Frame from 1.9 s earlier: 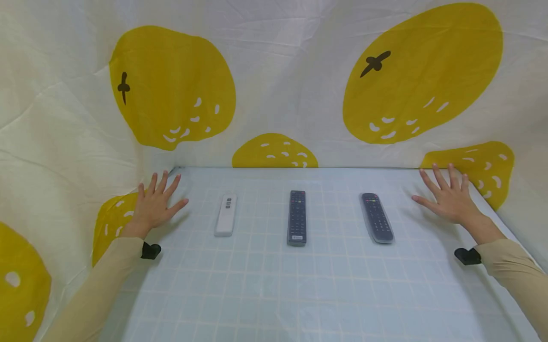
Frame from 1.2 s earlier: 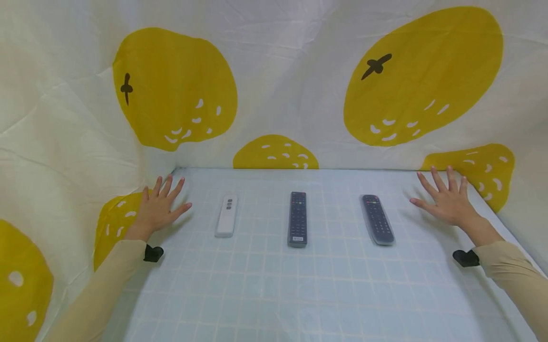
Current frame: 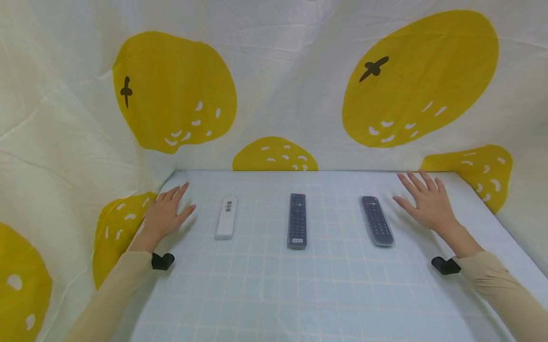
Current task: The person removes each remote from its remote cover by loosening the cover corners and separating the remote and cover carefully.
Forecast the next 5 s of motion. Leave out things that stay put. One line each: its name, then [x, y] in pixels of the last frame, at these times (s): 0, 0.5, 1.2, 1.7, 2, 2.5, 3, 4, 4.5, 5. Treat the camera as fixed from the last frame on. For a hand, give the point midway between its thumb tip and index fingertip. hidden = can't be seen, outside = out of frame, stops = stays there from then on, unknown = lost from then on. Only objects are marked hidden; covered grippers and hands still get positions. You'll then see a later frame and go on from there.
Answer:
left hand: [186, 196] [187, 201] [197, 206] [206, 204] [206, 197] [210, 192] [211, 192] [215, 198] [216, 205] [217, 207]
right hand: [400, 186] [388, 191] [350, 196] [322, 194] [306, 192] [280, 188] [266, 186] [242, 199] [237, 204] [234, 207]

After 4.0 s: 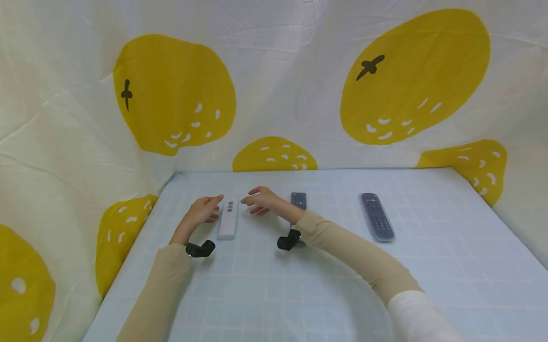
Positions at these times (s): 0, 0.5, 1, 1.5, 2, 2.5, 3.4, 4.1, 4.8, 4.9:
white remote control: [228, 219] [228, 219] [228, 219] [228, 219] [228, 218] [228, 216] [229, 206] [225, 202] stops
translucent silicone remote cover: [228, 220] [228, 220] [228, 220] [227, 220] [228, 220] [228, 218] [229, 208] [226, 204] stops
left hand: [216, 199] [217, 206] [218, 208] [220, 212] [220, 211] [220, 208] [219, 201] [217, 198] [216, 204] [216, 206]
right hand: [244, 198] [239, 204] [235, 207] [234, 211] [234, 210] [233, 209] [233, 204] [231, 201] stops

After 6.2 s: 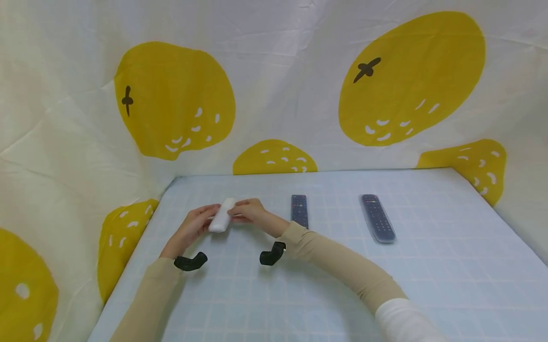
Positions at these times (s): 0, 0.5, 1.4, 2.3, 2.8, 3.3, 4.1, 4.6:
left hand: [215, 207] [217, 213] [217, 215] [218, 215] [218, 210] [218, 201] [216, 197] [217, 193]
right hand: [230, 210] [231, 211] [231, 216] [233, 210] [232, 203] [232, 200] [230, 197] [229, 193]

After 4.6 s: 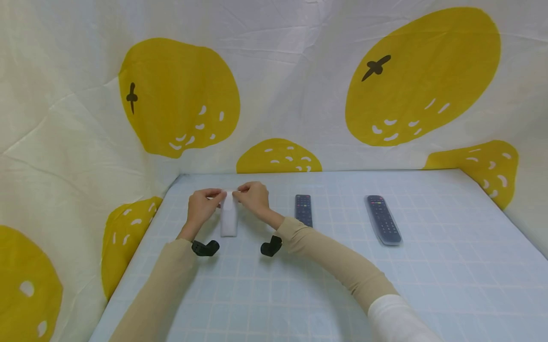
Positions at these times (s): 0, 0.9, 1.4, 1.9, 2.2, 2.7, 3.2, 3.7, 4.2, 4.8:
left hand: [221, 192] [218, 189] [217, 189] [217, 190] [217, 189] [214, 189] [212, 190] [212, 192] [210, 195] [210, 197]

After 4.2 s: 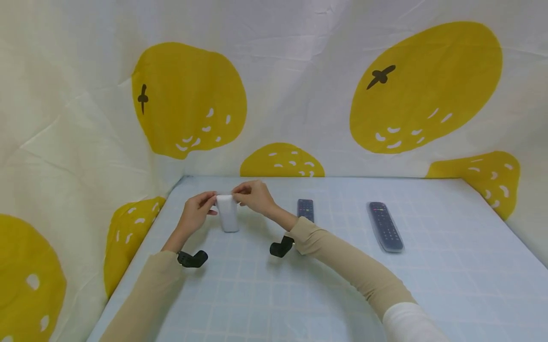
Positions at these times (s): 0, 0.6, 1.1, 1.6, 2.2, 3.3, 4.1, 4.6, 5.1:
left hand: [214, 196] [215, 198] [215, 201] [214, 202] [214, 207] [215, 210] [215, 212] [216, 216] [216, 218]
right hand: [230, 196] [230, 196] [231, 198] [232, 201] [233, 204] [233, 207] [234, 210] [234, 213] [235, 216]

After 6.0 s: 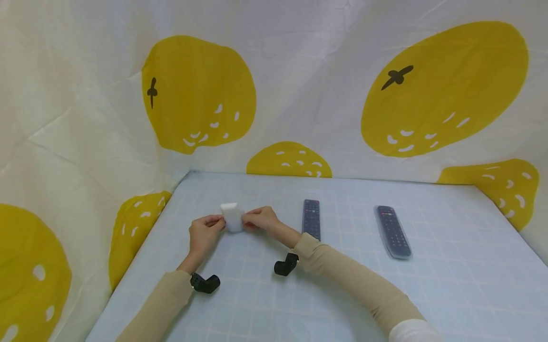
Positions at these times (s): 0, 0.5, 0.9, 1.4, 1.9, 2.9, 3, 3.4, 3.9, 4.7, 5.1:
white remote control: [232, 216] [232, 215] [233, 213] [231, 217] [232, 212] [233, 211] [234, 211] [233, 211] [233, 211] [233, 216] [224, 226]

